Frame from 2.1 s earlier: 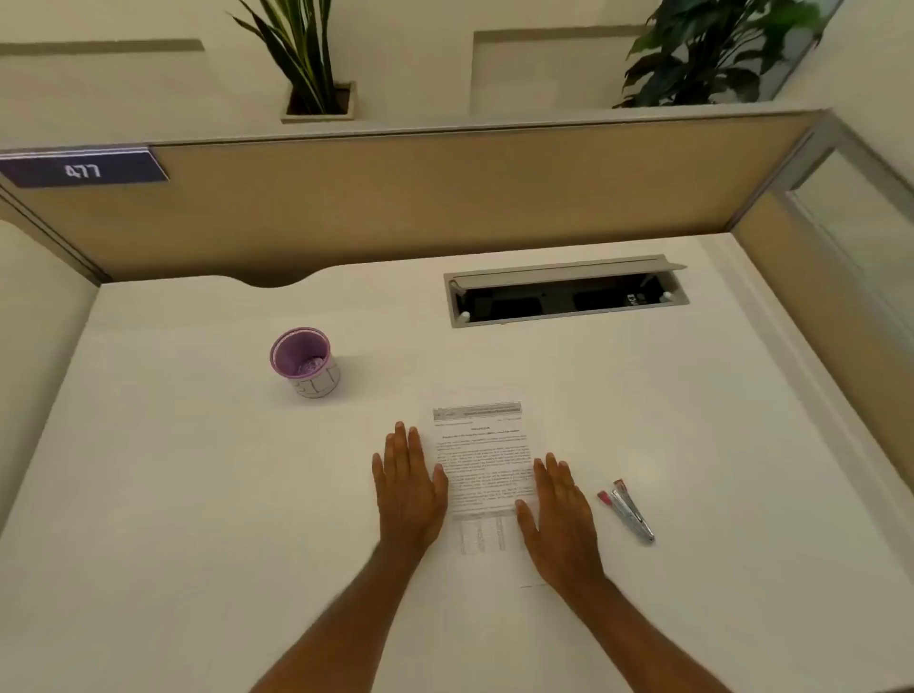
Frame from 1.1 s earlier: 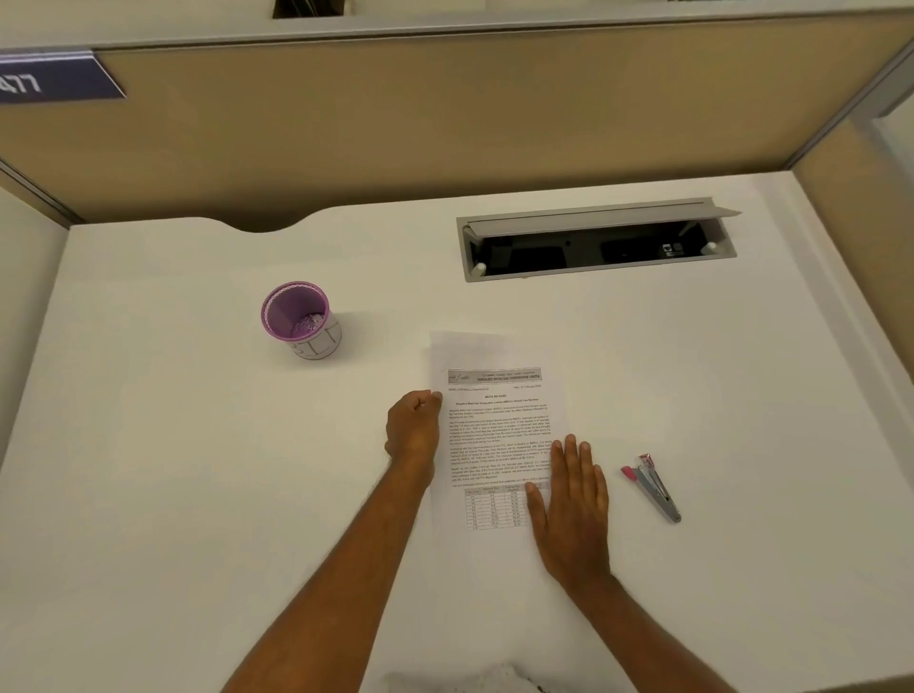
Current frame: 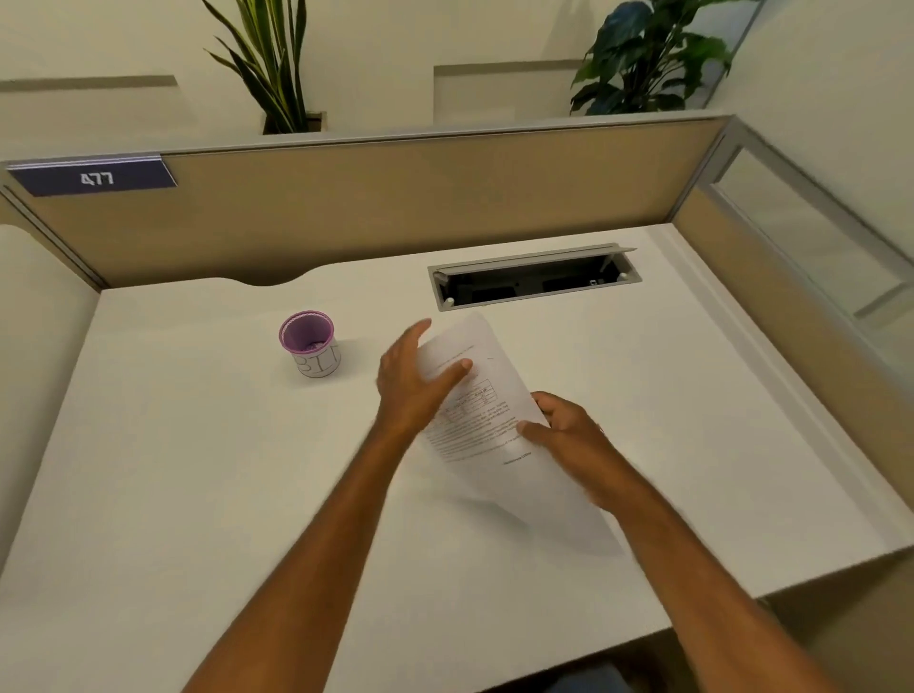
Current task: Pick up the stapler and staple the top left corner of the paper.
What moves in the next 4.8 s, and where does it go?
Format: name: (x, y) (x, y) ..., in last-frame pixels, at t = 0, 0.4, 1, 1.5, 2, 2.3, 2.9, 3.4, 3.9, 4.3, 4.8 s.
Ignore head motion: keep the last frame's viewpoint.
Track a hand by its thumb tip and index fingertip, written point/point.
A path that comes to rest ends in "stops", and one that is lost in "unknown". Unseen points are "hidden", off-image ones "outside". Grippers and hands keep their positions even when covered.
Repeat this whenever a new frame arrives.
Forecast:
printed white paper sheets: (507, 443) (499, 487) (498, 485) (502, 489) (511, 488) stops
small silver and pink stapler: (607, 450) (607, 450) (605, 449) (569, 421) (514, 436) (507, 425) (497, 428) (494, 428) (497, 426) (500, 423) (494, 429)
left hand: (471, 359)/(436, 323) (479, 399)/(469, 406) (464, 413)/(462, 422) (465, 419)/(463, 427) (476, 416)/(471, 425) stops
right hand: (521, 425)/(508, 405) (521, 442)/(509, 426) (607, 466)/(618, 444) (574, 420)/(581, 400) (509, 415)/(502, 415) (496, 425)/(498, 413) (489, 426)/(491, 414) (485, 422)/(491, 413) (486, 412)/(490, 413) (490, 414)/(492, 414) (487, 431)/(490, 418)

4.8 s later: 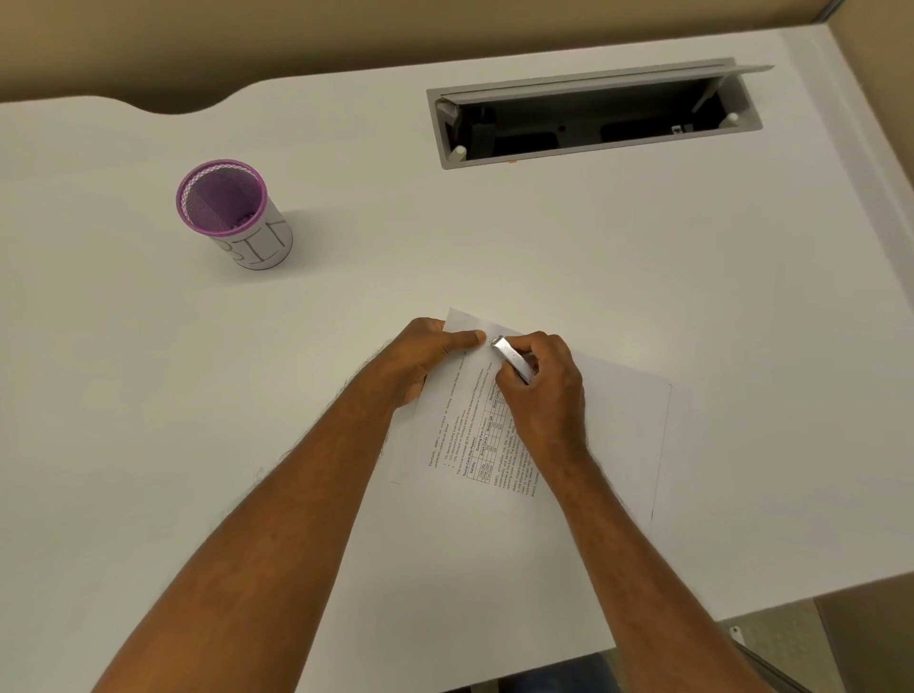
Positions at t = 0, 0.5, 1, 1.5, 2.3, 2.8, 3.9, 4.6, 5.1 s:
printed white paper sheets: (530, 432) (527, 431) (528, 432) (526, 432) (528, 433) (527, 433) (528, 436) (526, 442) (548, 440)
small silver and pink stapler: (514, 360) (513, 358) (513, 358) (512, 357) (512, 363) (514, 358) (498, 376) (610, 323) (625, 338)
left hand: (482, 334)/(476, 345) (482, 333)/(479, 345) (480, 332)/(478, 345) (483, 332)/(479, 345) (484, 332)/(480, 345) (484, 330)/(477, 342) (483, 331)/(476, 342) (485, 340)/(481, 350) (504, 329)/(502, 339)
right hand: (505, 364)/(510, 346) (502, 358)/(509, 336) (501, 359)/(508, 339) (501, 356)/(508, 336) (499, 363)/(504, 343) (499, 356)/(507, 337) (482, 382)/(481, 360) (605, 315)/(601, 309) (549, 367)/(551, 345)

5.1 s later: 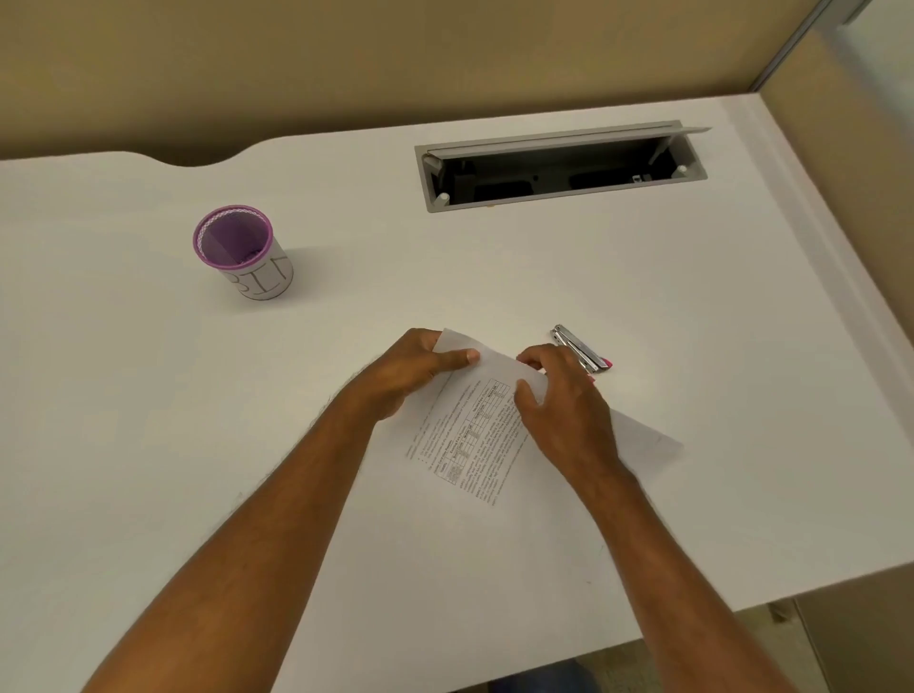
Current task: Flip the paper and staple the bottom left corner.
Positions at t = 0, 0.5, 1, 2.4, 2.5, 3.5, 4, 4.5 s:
printed white paper sheets: (520, 449) (534, 462) (477, 468) (493, 477) stops
small silver and pink stapler: (581, 350) (581, 350) (581, 350) (457, 419) (457, 419) (454, 408) (450, 411) (446, 406)
left hand: (479, 349)/(479, 358) (506, 344)/(505, 334) (392, 377)/(406, 373) (421, 386)/(436, 394) (420, 385)/(435, 393) (415, 380)/(430, 394) stops
right hand: (519, 382)/(521, 362) (519, 413)/(528, 387) (547, 400)/(548, 379) (448, 424)/(454, 410) (446, 422)/(453, 410) (447, 401)/(453, 385) (438, 410)/(445, 395) (435, 401)/(446, 388)

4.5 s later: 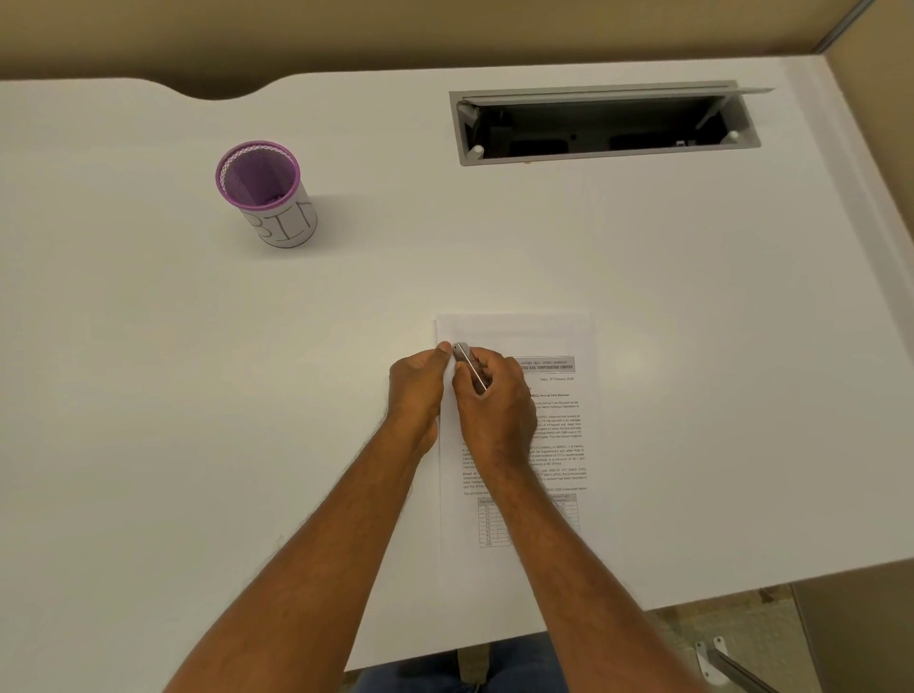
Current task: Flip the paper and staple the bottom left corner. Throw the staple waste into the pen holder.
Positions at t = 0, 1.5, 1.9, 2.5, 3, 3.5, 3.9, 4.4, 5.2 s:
small silver and pink stapler: (473, 369) (484, 361) (502, 362) (576, 362) stops
left hand: (440, 342)/(451, 351) (438, 341)/(453, 364) (434, 338)/(437, 332) (456, 388)/(425, 344) (456, 386)/(425, 342) (456, 384)/(427, 339) (456, 385)/(427, 341) (438, 369)/(415, 329) (301, 192)/(217, 172)
right hand: (463, 362)/(473, 350) (474, 351)/(483, 346) (486, 360)/(503, 356) (567, 364)/(582, 354) (473, 359)/(481, 348) (465, 349)/(472, 342) (471, 348)/(477, 342) (465, 335)/(463, 339) (272, 165)/(272, 160)

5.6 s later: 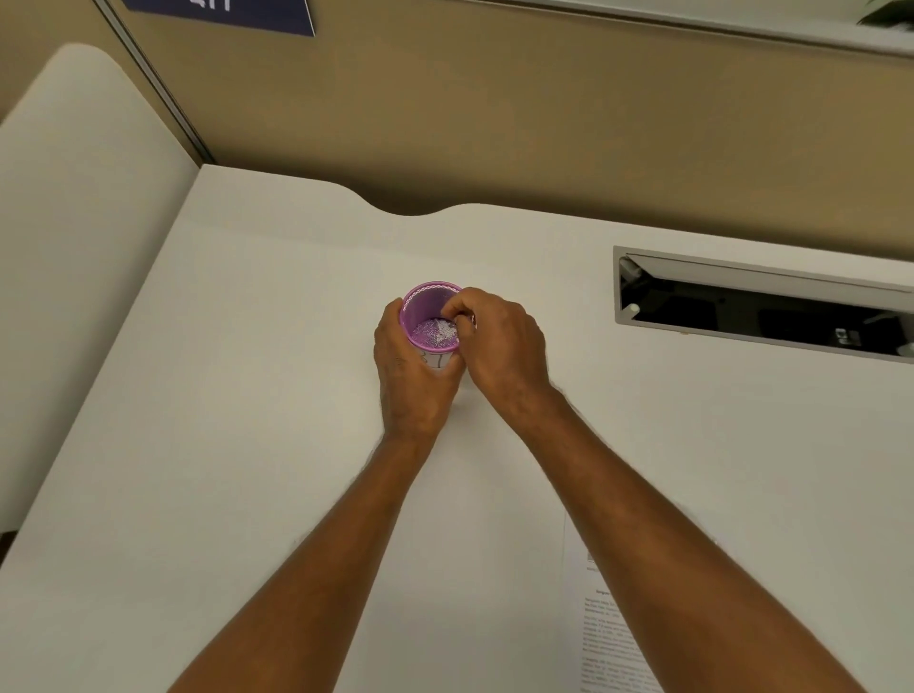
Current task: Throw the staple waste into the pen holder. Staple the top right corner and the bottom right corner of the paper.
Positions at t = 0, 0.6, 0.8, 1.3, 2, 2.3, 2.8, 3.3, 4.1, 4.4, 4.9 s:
printed white paper sheets: (631, 633) (631, 633) (631, 633) (628, 639) (627, 638) (627, 636) (632, 646) (643, 629) (794, 552) (717, 533) (672, 526)
small silver and pink stapler: (725, 589) (725, 589) (729, 588) (739, 587) (835, 613) stops
left hand: (467, 341)/(405, 307) (566, 517)/(532, 462) (631, 608)/(611, 539) (628, 615)/(606, 546) (626, 614)/(606, 546) (627, 616)/(606, 546) (626, 613)/(607, 546) (633, 590)/(566, 516) (783, 574)/(802, 526) (686, 559)/(704, 529) (643, 559)/(650, 525)
right hand: (457, 313)/(456, 300) (616, 473)/(621, 453) (684, 576)/(709, 546) (738, 614)/(756, 575) (746, 640)/(779, 613) (708, 631)/(753, 615) (699, 619)/(735, 607) (747, 644)/(739, 616) outside (830, 606)/(862, 585) (771, 607)/(793, 592)

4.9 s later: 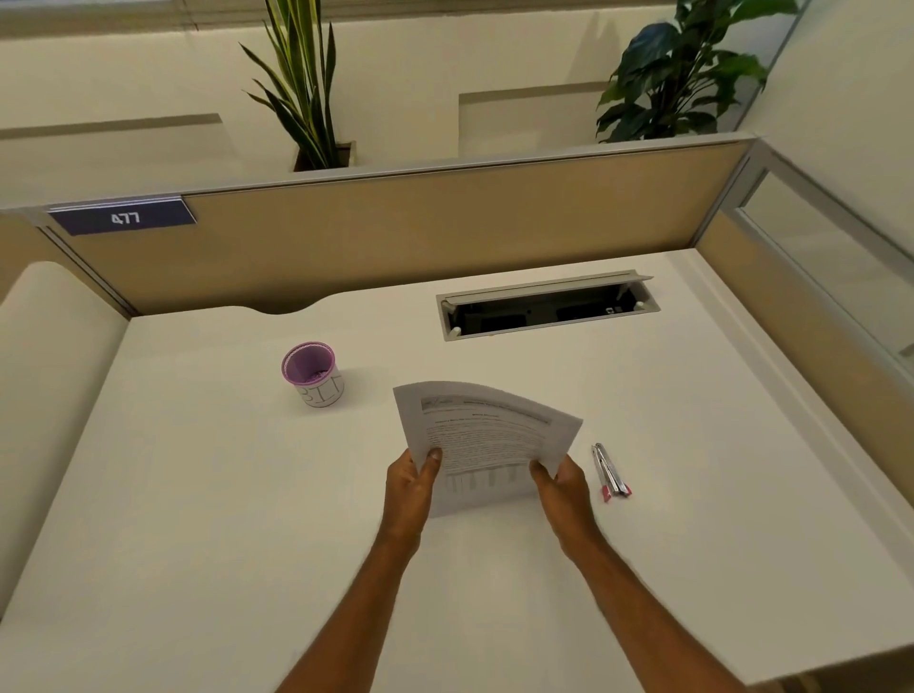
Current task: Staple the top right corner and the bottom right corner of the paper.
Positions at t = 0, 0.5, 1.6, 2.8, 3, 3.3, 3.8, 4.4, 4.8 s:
printed white paper sheets: (484, 446) (477, 490) (482, 521) (487, 530) (489, 532) (494, 533) (488, 518) (482, 510) (480, 497)
small silver and pink stapler: (610, 473) (610, 473) (567, 432) (491, 434) (492, 435) (494, 435) (574, 418) (581, 484) (608, 514)
left hand: (436, 450)/(440, 432) (413, 433)/(426, 430) (444, 443)/(452, 463) (474, 443)/(483, 454) (475, 443)/(485, 455) (479, 446)/(486, 458) (453, 462)/(462, 470) (441, 461)/(450, 463) (430, 457)/(439, 455)
right hand: (531, 462)/(529, 444) (533, 508)/(531, 494) (562, 416)/(575, 418) (474, 441)/(479, 426) (477, 439)/(480, 427) (481, 436)/(483, 429) (554, 416)/(567, 401) (571, 489)/(584, 474) (546, 467)/(556, 450)

